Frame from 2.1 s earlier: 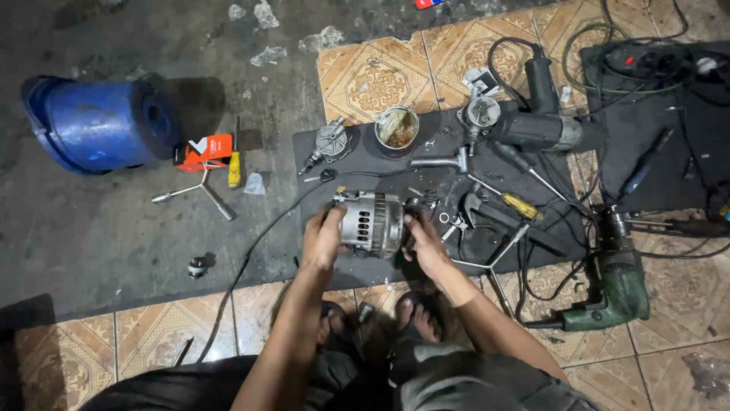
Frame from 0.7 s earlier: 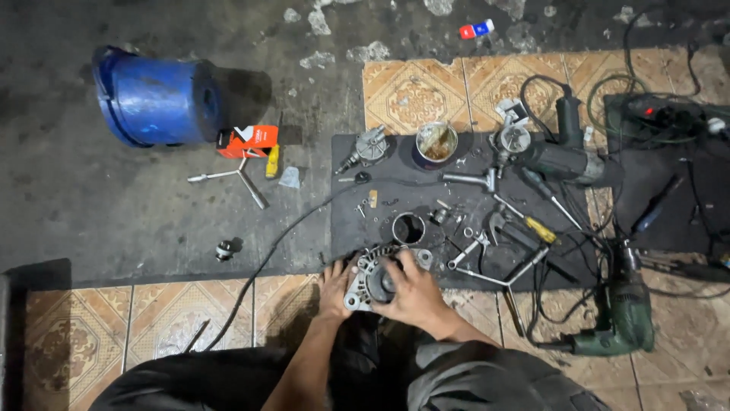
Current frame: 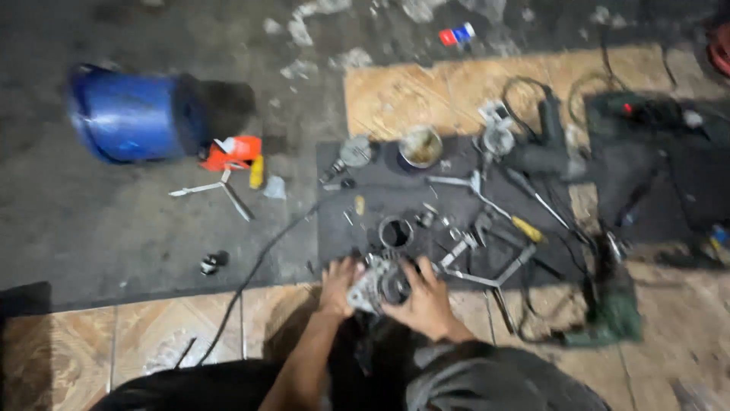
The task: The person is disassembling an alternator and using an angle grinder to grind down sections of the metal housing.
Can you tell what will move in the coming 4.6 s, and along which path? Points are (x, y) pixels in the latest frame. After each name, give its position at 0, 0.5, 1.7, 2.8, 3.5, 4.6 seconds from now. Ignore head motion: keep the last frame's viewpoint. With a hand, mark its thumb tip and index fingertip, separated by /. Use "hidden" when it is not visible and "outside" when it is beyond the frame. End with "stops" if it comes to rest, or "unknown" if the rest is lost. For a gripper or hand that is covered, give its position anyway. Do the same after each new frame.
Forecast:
alternator front housing with rotor and pulley: (382, 284) (387, 281) (377, 291) (386, 281) (387, 271) (385, 262)
left hand: (364, 279)/(360, 266) (366, 307)/(355, 263) (381, 325)/(360, 272) (392, 317)/(360, 251) (385, 305)/(363, 251) (390, 301)/(350, 248)
right hand: (385, 304)/(401, 260) (378, 294)/(393, 254) (419, 257)/(412, 253) (433, 257)/(416, 262) (420, 260)/(415, 255) (415, 249)/(403, 253)

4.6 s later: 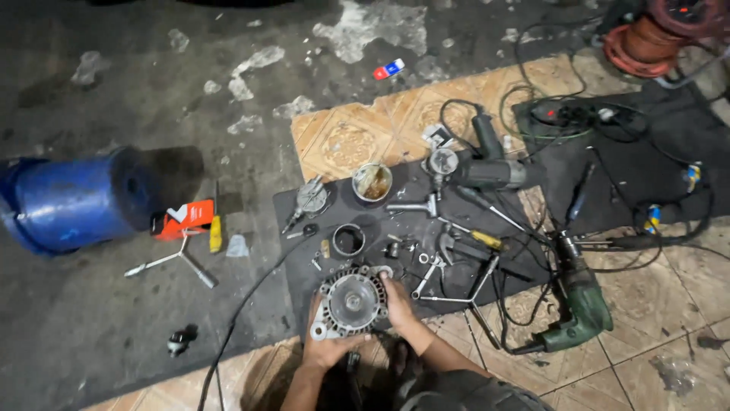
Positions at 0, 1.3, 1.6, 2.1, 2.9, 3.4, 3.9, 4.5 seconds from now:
alternator front housing with rotor and pulley: (354, 301) (288, 298) (290, 295) (304, 296) (313, 301) (311, 300) (322, 304) (299, 314)
alternator rear housing with copper stator: hidden (357, 298) (362, 296) (362, 301) (359, 303) (359, 301) (365, 297) (415, 285)
left hand: (364, 341)/(317, 293) (266, 323)/(284, 316) (273, 312)/(289, 305) (302, 312)/(288, 302) (309, 312)/(302, 315) (297, 308)/(312, 305) (312, 320)/(308, 311) (308, 336)/(298, 318)
right hand: (381, 283)/(371, 288) (368, 260)/(365, 257) (367, 294)/(380, 294) (371, 293)/(379, 304) (366, 296)/(374, 304) (371, 294)/(379, 303) (367, 293)/(375, 298) (442, 286)/(440, 285)

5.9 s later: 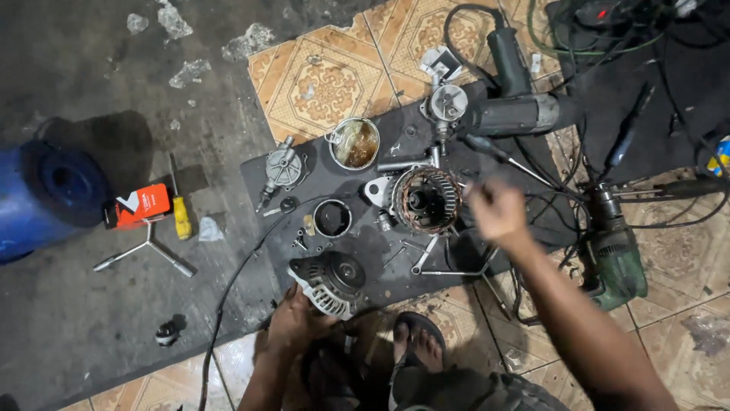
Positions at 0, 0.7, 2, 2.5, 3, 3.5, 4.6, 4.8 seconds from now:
alternator front housing with rotor and pulley: (330, 283) (326, 286) (324, 283) (334, 269) (324, 283) (331, 293) stops
dark corded impact wrench: (517, 114) (517, 114) (509, 118) (546, 131) (636, 278) (539, 291) (533, 293) (562, 308)
steel socket: (340, 341) (340, 341) hidden hidden hidden (347, 330) (403, 324) (392, 307)
left hand: (333, 321)/(316, 282) (326, 337)/(298, 274) (323, 295)/(289, 291) (334, 293)/(305, 278) (296, 283)/(288, 274) (332, 334)/(330, 334) (401, 329)/(404, 317) (384, 306)/(392, 299)
right hand: (472, 190)/(477, 201) (418, 250)/(432, 250) (498, 112)/(496, 134) (568, 126)/(540, 126) (657, 324)/(644, 300) (553, 324)/(558, 276) (527, 296)/(509, 282) (549, 323)/(535, 314)

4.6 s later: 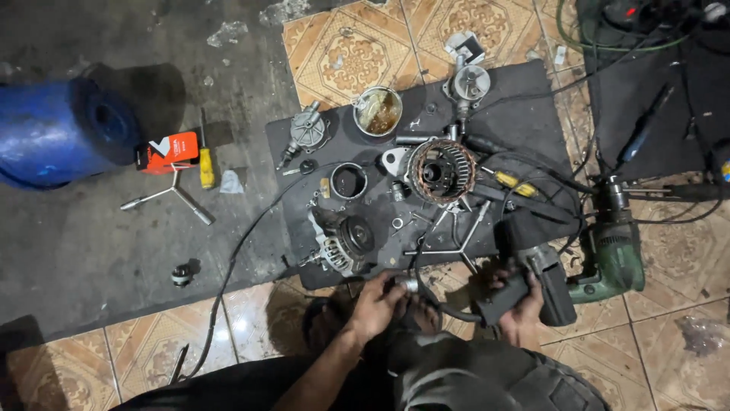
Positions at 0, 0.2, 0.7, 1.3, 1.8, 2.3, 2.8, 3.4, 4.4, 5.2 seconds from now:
alternator front housing with rotor and pulley: (343, 243) (343, 243) (343, 243) (323, 236) (342, 250) (338, 255) stops
dark corded impact wrench: (536, 268) (563, 283) (504, 283) (473, 247) (449, 219) (453, 245) (447, 248) (445, 240) (503, 248) (506, 252)
steel socket: (407, 284) (399, 268) (387, 265) (380, 247) (370, 241) (370, 254) (366, 260) (366, 256) (416, 246) (433, 244)
left hand: (404, 288)/(409, 279) (391, 266)/(400, 261) (372, 262)/(376, 255) (374, 261)/(372, 234) (331, 293)/(307, 244) (341, 289)/(322, 238) (327, 291)/(316, 265) (331, 289)/(321, 243) (338, 288)/(317, 239) (334, 275)/(313, 239)
right hand: (530, 275)/(514, 261) (548, 300)/(535, 291) (501, 321)/(499, 327) (473, 284)/(468, 279) (445, 250)/(453, 257) (455, 284)/(464, 284) (444, 279)/(453, 284) (449, 285)/(456, 286) (505, 277)/(496, 278) (499, 278)/(527, 293)

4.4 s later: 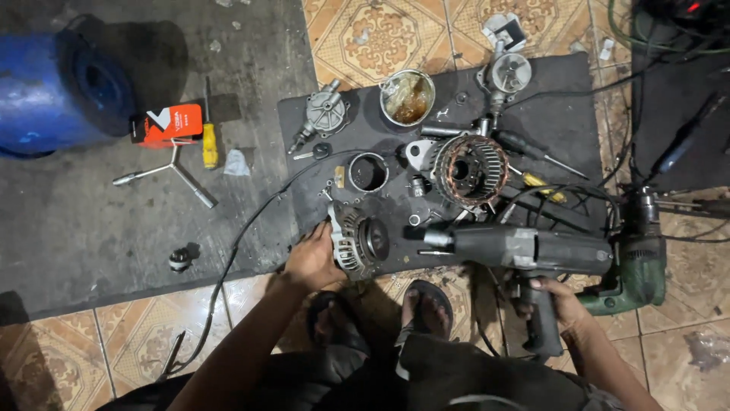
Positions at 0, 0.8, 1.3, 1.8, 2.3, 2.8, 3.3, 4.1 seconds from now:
steel socket: (436, 237) (456, 237) (469, 237) stops
left hand: (356, 278)/(336, 223) (351, 262)/(330, 222) (355, 273)/(342, 220) (355, 270)/(340, 221) (358, 272)/(337, 219) (358, 271)/(339, 218) (355, 269)/(337, 218) (349, 271)/(339, 221)
right hand: (531, 281)/(519, 280) (526, 283)/(553, 299) (421, 230)/(425, 226) (393, 255)/(394, 242) (390, 246)/(385, 235) (417, 203)/(432, 212) (394, 250)/(389, 234) (385, 233)/(398, 249)

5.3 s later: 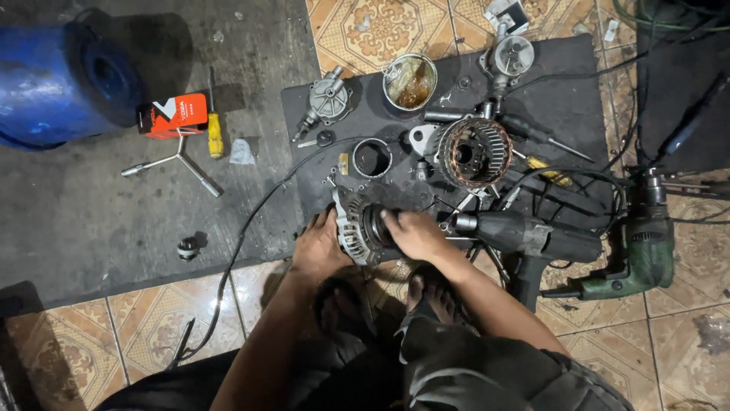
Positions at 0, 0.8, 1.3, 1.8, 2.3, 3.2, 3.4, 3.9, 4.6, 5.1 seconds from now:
dark corded impact wrench: (535, 237) (533, 236) (512, 244) (486, 235) (477, 237) (472, 227) (472, 225) (495, 242) (558, 252) (563, 261)
steel socket: (464, 223) (464, 220) (421, 238) (394, 232) (387, 240) (386, 232) (385, 229) (399, 229) (484, 215) (488, 226)
left hand: (352, 261)/(336, 211) (350, 253)/(335, 210) (350, 259)/(342, 207) (341, 226)/(354, 203) (342, 255)/(343, 212) (336, 247)/(341, 209) (337, 246)/(340, 209) (336, 243)/(339, 203) (343, 221)/(336, 220) (362, 222)/(349, 228)
right hand: (383, 225)/(398, 239) (535, 262)/(518, 263) (500, 279)/(502, 271) (468, 271)/(484, 272) (474, 276)/(473, 273) (469, 268)/(483, 273) (470, 267)/(478, 267) (496, 279)/(490, 266) (544, 282)/(551, 291) (387, 244)/(389, 229)

